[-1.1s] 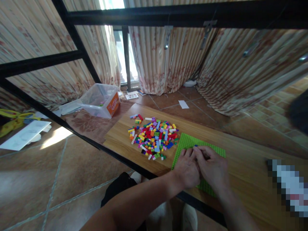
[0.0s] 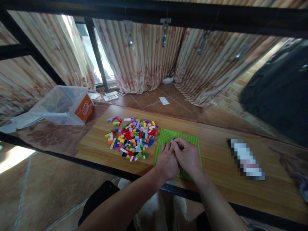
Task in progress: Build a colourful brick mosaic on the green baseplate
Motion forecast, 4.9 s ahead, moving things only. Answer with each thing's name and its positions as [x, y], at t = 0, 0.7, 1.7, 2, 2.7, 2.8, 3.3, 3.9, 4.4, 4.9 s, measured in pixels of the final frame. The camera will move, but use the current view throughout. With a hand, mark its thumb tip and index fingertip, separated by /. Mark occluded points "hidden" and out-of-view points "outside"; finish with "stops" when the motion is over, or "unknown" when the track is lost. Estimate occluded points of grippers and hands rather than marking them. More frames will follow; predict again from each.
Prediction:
left hand: [180, 159]/[182, 149] [180, 159]/[181, 149] [171, 151]/[173, 133] [173, 151]/[173, 136] [174, 151]/[174, 137] [174, 150]/[175, 137] [173, 149]/[174, 137] [171, 149]/[174, 137] [171, 150]/[173, 140] [171, 154]/[173, 140]
right hand: [172, 142]/[171, 145] [173, 142]/[171, 145] [198, 135]/[196, 139] [189, 142]/[188, 139] [187, 142]/[184, 141] [187, 142]/[184, 141] [187, 142]/[184, 141] [191, 148]/[193, 145] [187, 155]/[188, 148] [187, 154]/[187, 146]

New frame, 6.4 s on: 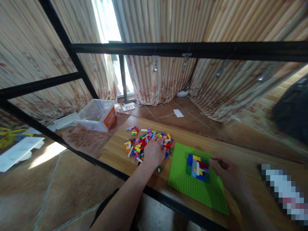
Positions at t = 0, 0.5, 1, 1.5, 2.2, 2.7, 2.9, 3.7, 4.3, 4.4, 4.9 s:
long light blue brick: hidden hidden [186, 154] [196, 157] [188, 153] [188, 155] [188, 156] [189, 156] [189, 158] stops
left hand: [164, 147]/[163, 140] [160, 148]/[162, 142] [188, 155]/[190, 152] [203, 163]/[198, 162] [192, 157]/[189, 160] [191, 160]/[190, 161] [190, 161]/[190, 162] stops
right hand: [210, 161]/[209, 161] [207, 159]/[205, 159] [199, 155]/[194, 153] [198, 157]/[195, 160] [208, 164]/[204, 165] [201, 163]/[198, 163] [202, 162]/[198, 161] [202, 160]/[203, 155] [200, 161]/[200, 156] [200, 161]/[200, 156] [209, 157]/[207, 153]

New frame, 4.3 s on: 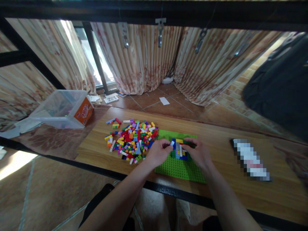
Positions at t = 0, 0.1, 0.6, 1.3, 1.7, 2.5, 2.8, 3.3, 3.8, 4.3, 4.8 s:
long light blue brick: [172, 144] [172, 144] [173, 144] [176, 148] [192, 143] [186, 150] [184, 149] [184, 150] stops
right hand: [183, 144]/[183, 140] [182, 145]/[183, 140] [190, 140]/[189, 136] [178, 148]/[175, 147] [197, 146]/[196, 147] [187, 152]/[189, 154] [184, 150]/[187, 157] [185, 149]/[184, 152] [184, 149]/[184, 152] [183, 149]/[184, 152] [193, 141]/[194, 150]

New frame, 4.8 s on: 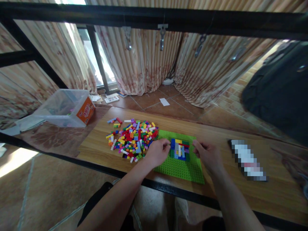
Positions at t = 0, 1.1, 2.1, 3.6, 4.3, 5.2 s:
small dark green brick: hidden [145, 157] [147, 154] [182, 149] stops
left hand: [169, 146]/[172, 146] [145, 127]/[148, 128] [141, 127]/[145, 127] [149, 129]/[153, 129] stops
right hand: [192, 140]/[193, 150] [153, 149]/[152, 145] [148, 157]/[145, 157] [183, 149]/[180, 148] [184, 148]/[180, 149] [184, 147]/[184, 147]

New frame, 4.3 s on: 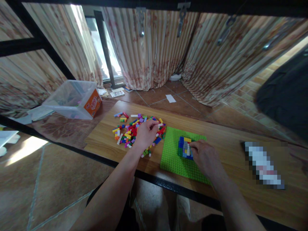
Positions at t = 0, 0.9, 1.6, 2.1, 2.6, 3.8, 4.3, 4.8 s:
small white brick: [150, 155] [150, 155] [150, 155] [150, 155] [150, 155] [185, 145] [197, 148] [191, 147]
right hand: [192, 147]/[188, 148] [193, 146]/[192, 146] [193, 144]/[192, 146] [193, 145]/[191, 146] [159, 155]/[160, 155] [187, 145]/[182, 143] [198, 148]/[196, 148] [193, 149]/[189, 149]

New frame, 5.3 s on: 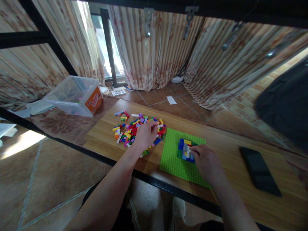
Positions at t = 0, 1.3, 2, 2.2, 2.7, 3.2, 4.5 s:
small lime green brick: hidden hidden hidden hidden hidden [149, 152] [192, 152]
left hand: [156, 127]/[160, 128] [156, 128]/[160, 129] [156, 128]/[159, 129] [154, 126]/[157, 125] [154, 126]/[157, 126] [151, 126]/[153, 127] [157, 127]/[160, 127]
right hand: [192, 150]/[189, 152] [193, 150]/[192, 152] [192, 151]/[192, 151] [192, 147]/[191, 148] [151, 156]/[147, 152] [151, 154]/[148, 154] [191, 154]/[191, 152]

